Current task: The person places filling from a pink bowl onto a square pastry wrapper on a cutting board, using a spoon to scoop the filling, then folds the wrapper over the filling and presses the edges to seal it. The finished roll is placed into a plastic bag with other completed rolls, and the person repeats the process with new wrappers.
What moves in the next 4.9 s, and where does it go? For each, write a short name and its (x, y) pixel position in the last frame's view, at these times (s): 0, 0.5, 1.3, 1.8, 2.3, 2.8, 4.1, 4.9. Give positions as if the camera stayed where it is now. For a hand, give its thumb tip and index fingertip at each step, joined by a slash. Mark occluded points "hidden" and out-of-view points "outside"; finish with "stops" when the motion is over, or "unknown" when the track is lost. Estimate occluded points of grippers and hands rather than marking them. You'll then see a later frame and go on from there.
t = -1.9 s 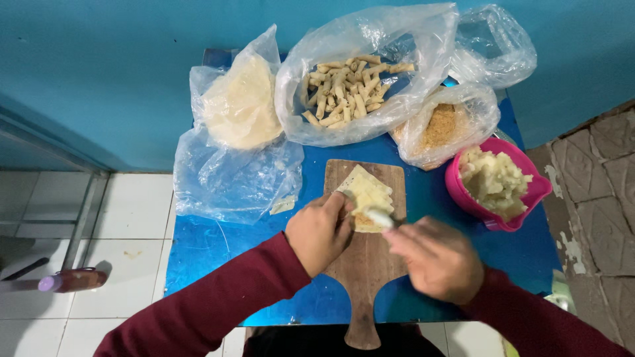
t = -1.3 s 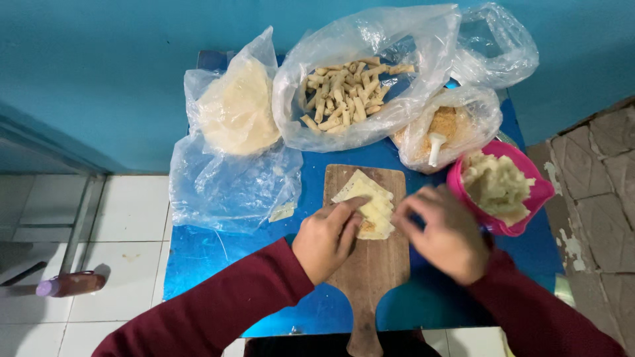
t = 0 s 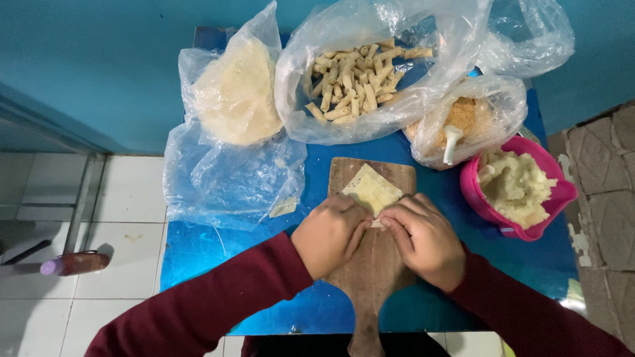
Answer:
pale yellow pastry wrapper: (371, 195) (375, 194) (376, 193) (373, 191) (372, 192) (372, 190) (370, 174) hidden
left hand: (367, 226)/(367, 219) (362, 214)/(366, 213) (371, 214)/(365, 207) (368, 219)/(366, 210) (361, 215)/(362, 214) (363, 220)/(362, 209) (363, 207)/(359, 184) (368, 104)/(352, 71)
right hand: (383, 222)/(383, 218) (379, 226)/(385, 219) (379, 220)/(388, 220) (379, 218)/(380, 212) (380, 216)/(380, 211) (377, 219)/(378, 211) (387, 189)/(380, 169) (440, 159)/(441, 145)

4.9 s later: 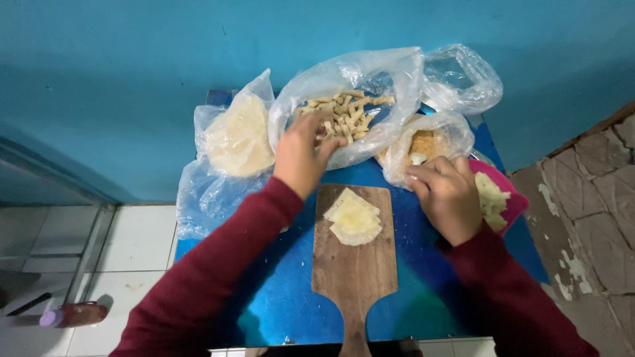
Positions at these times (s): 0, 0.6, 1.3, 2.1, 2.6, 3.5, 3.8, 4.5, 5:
small white plastic spoon: (418, 161) (440, 147) (444, 151) (381, 214) (410, 194) (419, 163) stops
left hand: (344, 138)/(330, 115) (343, 233)/(332, 224) (340, 232)/(335, 227) (339, 227)/(338, 215) (347, 228)/(346, 215) (353, 229)/(356, 216) (354, 232)/(359, 216) (357, 244)/(355, 226) (352, 223)/(352, 222)
right hand: (408, 180)/(407, 168) (444, 146)/(437, 145) (474, 139)/(465, 139) (401, 204)/(396, 204) (431, 213)/(422, 205) (384, 234)/(388, 228) (379, 228)/(381, 223) (372, 230)/(371, 224) (363, 228)/(373, 224)

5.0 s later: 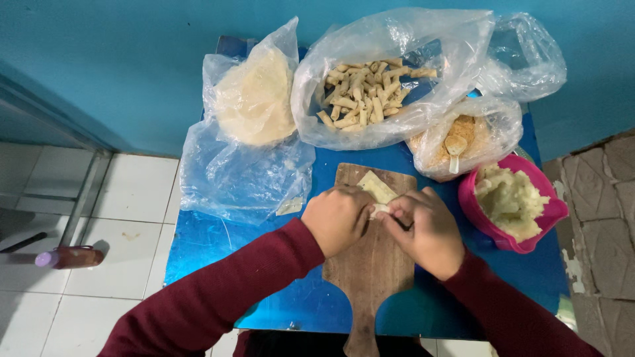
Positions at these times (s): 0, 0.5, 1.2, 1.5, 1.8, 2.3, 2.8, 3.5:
left hand: (370, 209)/(369, 207) (369, 208)/(369, 203) (367, 219)/(373, 208) (361, 222)/(379, 208) (365, 224)/(377, 208) (366, 213)/(370, 206) (365, 214)/(369, 204) (364, 205)/(366, 196)
right hand: (380, 216)/(392, 212) (383, 213)/(400, 212) (385, 221)/(391, 214) (386, 215)/(391, 215) (388, 214)/(393, 206) (385, 211)/(385, 209) (385, 212)/(384, 205) (384, 201)/(384, 196)

